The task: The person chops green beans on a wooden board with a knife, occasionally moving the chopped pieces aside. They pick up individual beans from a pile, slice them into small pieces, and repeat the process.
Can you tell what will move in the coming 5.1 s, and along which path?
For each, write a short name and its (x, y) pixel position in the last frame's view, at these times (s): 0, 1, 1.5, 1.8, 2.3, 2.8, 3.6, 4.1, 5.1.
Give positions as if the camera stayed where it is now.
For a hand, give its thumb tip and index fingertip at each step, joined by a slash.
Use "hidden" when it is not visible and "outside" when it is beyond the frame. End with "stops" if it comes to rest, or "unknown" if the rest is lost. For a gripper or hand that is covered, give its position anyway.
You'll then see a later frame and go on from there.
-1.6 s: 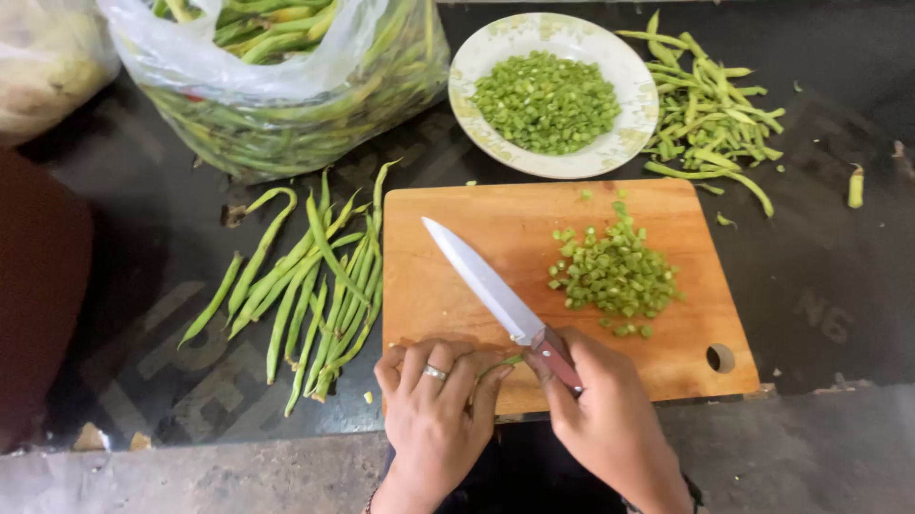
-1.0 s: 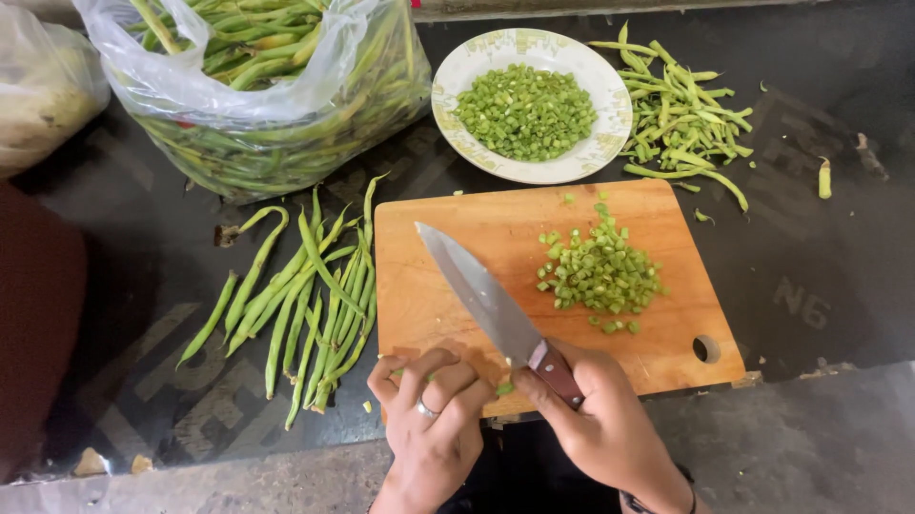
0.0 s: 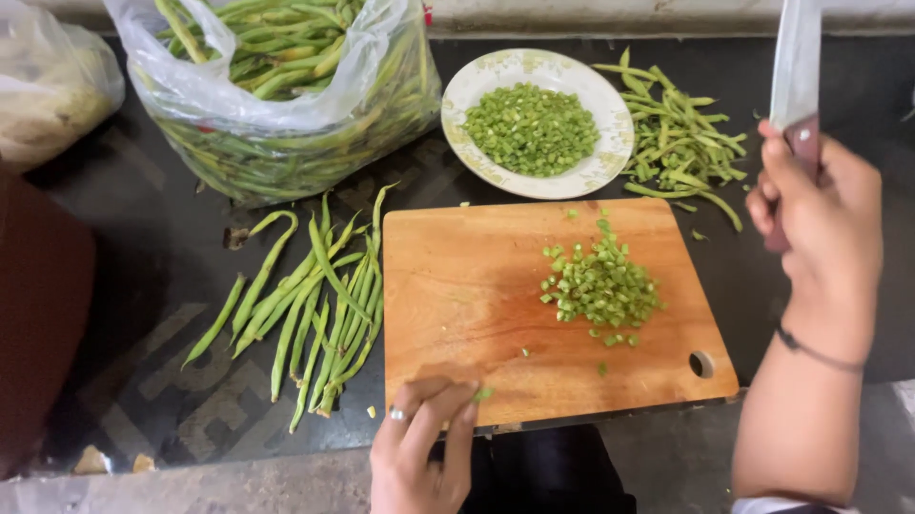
kitchen knife with brown handle: (795, 100) (549, 349) (537, 349) (529, 347) (508, 323) (537, 365) (509, 337) (526, 370) (534, 360)
single green bean: (479, 395) (508, 331) (507, 332) (509, 332) (510, 329) (505, 338) (494, 359) (486, 373) (490, 351)
left hand: (468, 402)/(469, 384) (502, 347)/(501, 330) (500, 347)/(500, 328) (503, 346)/(503, 330) (502, 348)/(504, 331) (505, 348)/(500, 335) (495, 351)/(495, 335) (496, 353)/(491, 344) (490, 356)/(488, 347)
right hand: (769, 144)/(759, 137) (578, 397)/(572, 348) (570, 397)/(558, 349) (563, 410)/(551, 353) (546, 382)/(529, 330) (576, 433)/(562, 378) (542, 391)/(527, 345) (566, 431)/(545, 381) (567, 413)/(555, 371)

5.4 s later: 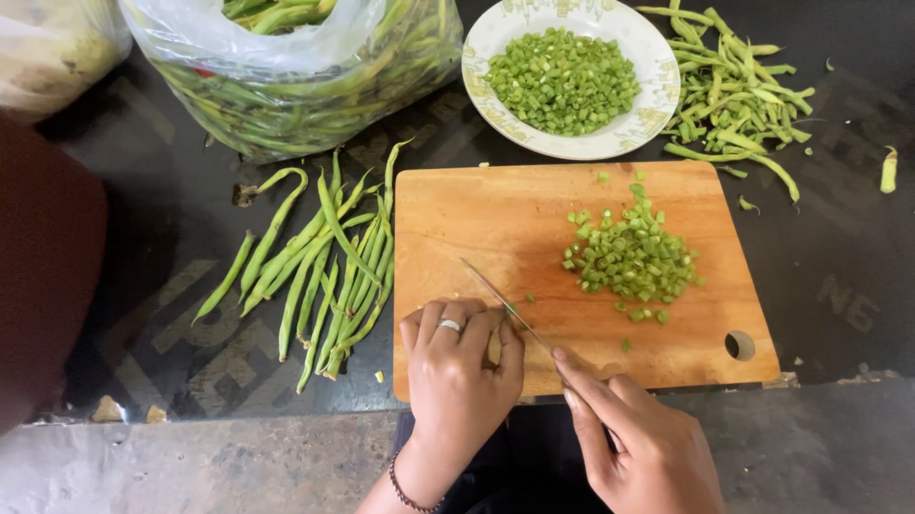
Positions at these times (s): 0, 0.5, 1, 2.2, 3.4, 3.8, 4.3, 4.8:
kitchen knife with brown handle: (538, 338) (496, 298) (542, 345) (517, 336) (564, 338) (561, 361) (603, 299) (616, 297)
single green bean: (506, 313) hidden hidden (487, 364) (487, 349) (489, 310) (505, 314) (520, 319)
left hand: (503, 323)/(500, 320) (503, 326)/(498, 316) (498, 323)/(492, 323) (501, 329)/(497, 330) (503, 332)/(493, 331) (488, 320)/(485, 328) (504, 329)/(514, 309) (511, 340)/(523, 324)
right hand: (574, 395)/(563, 348) (543, 361)/(517, 314) (589, 412)/(569, 362) (568, 396)/(540, 347) (587, 380)/(573, 343) (597, 403)/(587, 358) (629, 362)/(640, 318) (648, 362)/(671, 322)

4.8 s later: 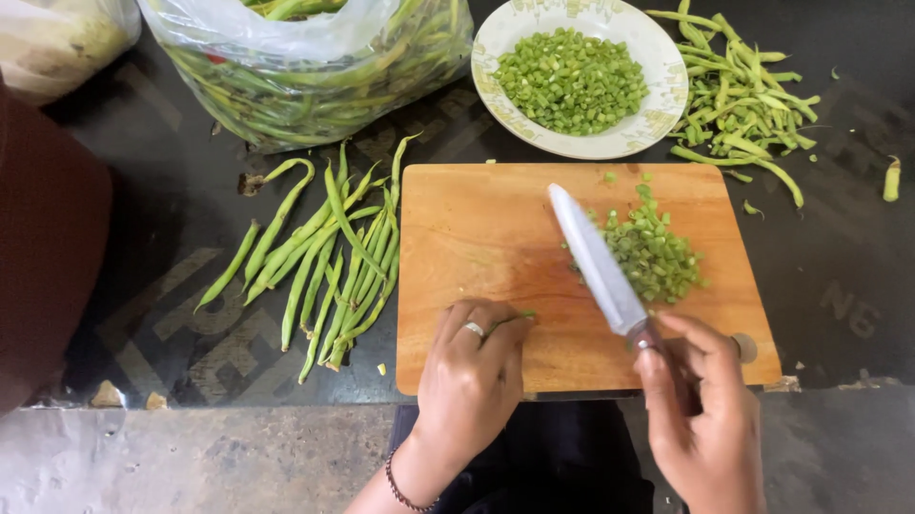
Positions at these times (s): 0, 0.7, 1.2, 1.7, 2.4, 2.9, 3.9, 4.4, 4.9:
kitchen knife with brown handle: (618, 297) (558, 339) (538, 314) (569, 357) (533, 324) (542, 344) (529, 320) (525, 325) (535, 334)
left hand: (514, 337)/(526, 321) (521, 330)/(521, 317) (522, 334)/(520, 316) (511, 327)/(511, 309) (499, 333)/(503, 333) (498, 332)/(500, 332) (500, 331)/(503, 320) (494, 328)/(496, 311) (497, 329)/(500, 319)
right hand: (648, 362)/(671, 322) (586, 390)/(586, 357) (557, 357)/(556, 324) (595, 412)/(593, 376) (558, 374)/(557, 341) (570, 393)/(566, 359) (556, 364)/(554, 339) (559, 384)/(554, 347) (563, 385)/(562, 352)

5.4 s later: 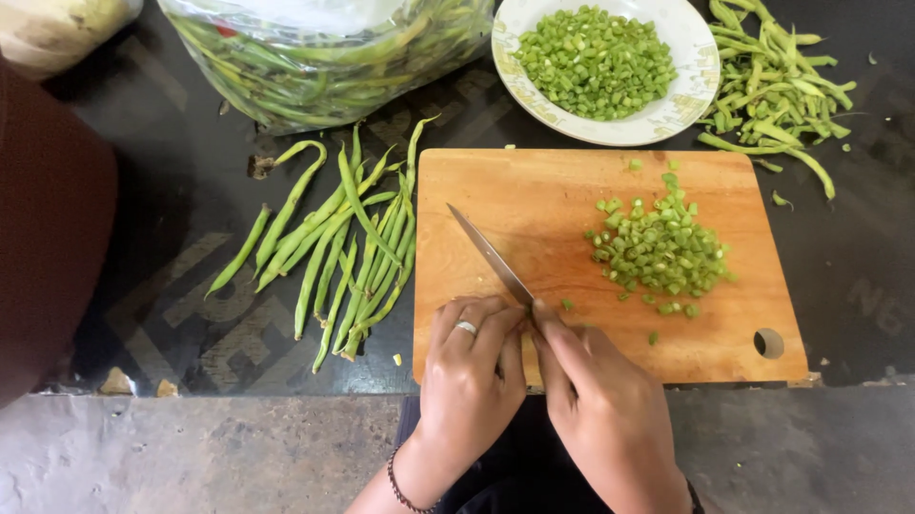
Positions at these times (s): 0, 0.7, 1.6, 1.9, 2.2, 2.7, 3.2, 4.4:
kitchen knife with brown handle: (519, 293) (547, 327) (535, 317) (547, 327) (545, 322) (546, 326) (532, 308) (543, 341)
left hand: (510, 327)/(517, 312) (510, 325)/(511, 312) (502, 328)/(510, 310) (509, 327)/(512, 312) (511, 327)/(516, 314) (510, 329)/(515, 324) (505, 334)/(516, 332) (496, 328)/(502, 329)
right hand: (546, 343)/(542, 308) (578, 379)/(575, 348) (569, 366)/(571, 343) (578, 380)/(577, 347) (579, 374)/(578, 342) (578, 376)/(576, 345) (561, 357)/(563, 334) (576, 399)/(570, 365)

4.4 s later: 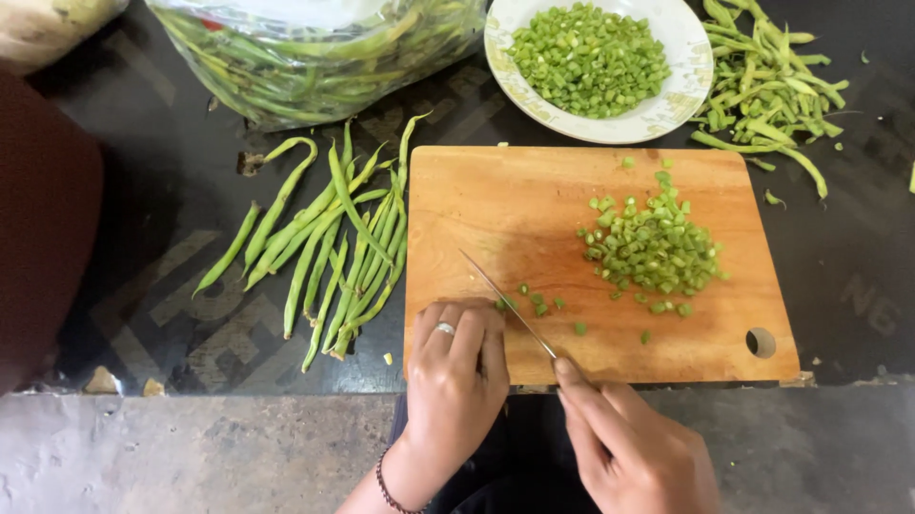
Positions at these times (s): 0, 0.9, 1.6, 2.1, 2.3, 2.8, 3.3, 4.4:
kitchen knife with brown handle: (535, 336) (583, 347) (560, 338) (549, 330) (538, 316) (551, 339) (552, 345) (550, 326)
single green bean: (497, 306) (494, 331) (510, 322) (521, 315) (522, 316) (520, 314) hidden (495, 364)
left hand: (487, 322)/(493, 324) (507, 319)/(501, 302) (512, 324)/(511, 311) (517, 330)/(518, 325) (518, 331)/(517, 323) (516, 324)/(513, 318) (514, 326)/(511, 323) (508, 330)/(508, 314)
right hand: (568, 394)/(563, 360) (617, 395)/(616, 360) (592, 393)/(591, 350) (577, 382)/(579, 353) (566, 365)/(566, 341) (582, 396)/(580, 363) (584, 399)/(586, 363) (576, 383)/(578, 350)

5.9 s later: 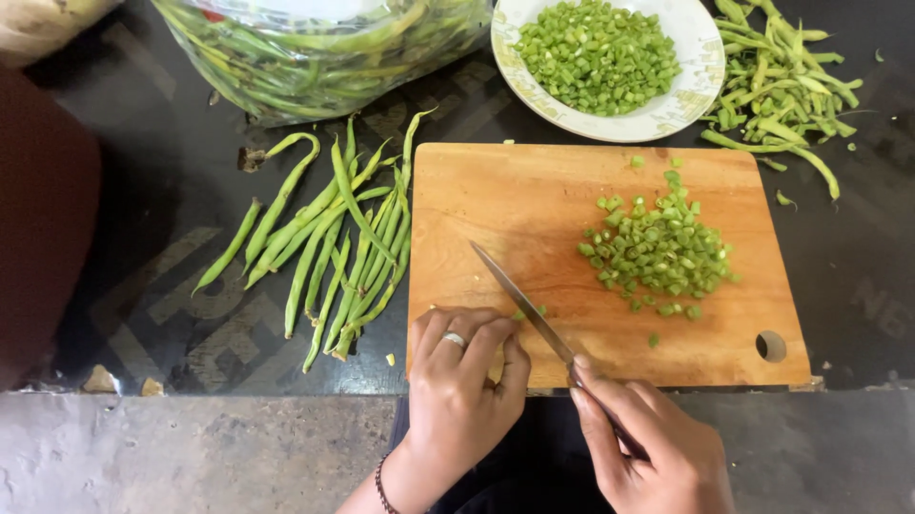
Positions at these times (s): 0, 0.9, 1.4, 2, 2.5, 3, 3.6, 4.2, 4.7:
kitchen knife with brown handle: (552, 340) (530, 324) (570, 371) (555, 324) (552, 353) (532, 339) (505, 311) (548, 354) (597, 359)
single green bean: (516, 317) (510, 324) (496, 357) (495, 355) (495, 335) (502, 328) (506, 322) (507, 315) (507, 326)
left hand: (508, 334)/(510, 326) (510, 331)/(496, 342) (508, 333)/(500, 343) (511, 328)/(504, 325) (502, 335)/(493, 328) (505, 335)/(501, 326) (504, 341)/(501, 330) (501, 328)/(496, 317) (519, 338)/(505, 315)
right hand: (583, 392)/(584, 358) (564, 381)/(567, 363) (608, 434)/(603, 401) (583, 365)/(584, 339) (587, 401)/(586, 361) (567, 395)/(562, 359) (539, 361)/(534, 339) (581, 411)/(578, 372) (625, 408)/(630, 373)

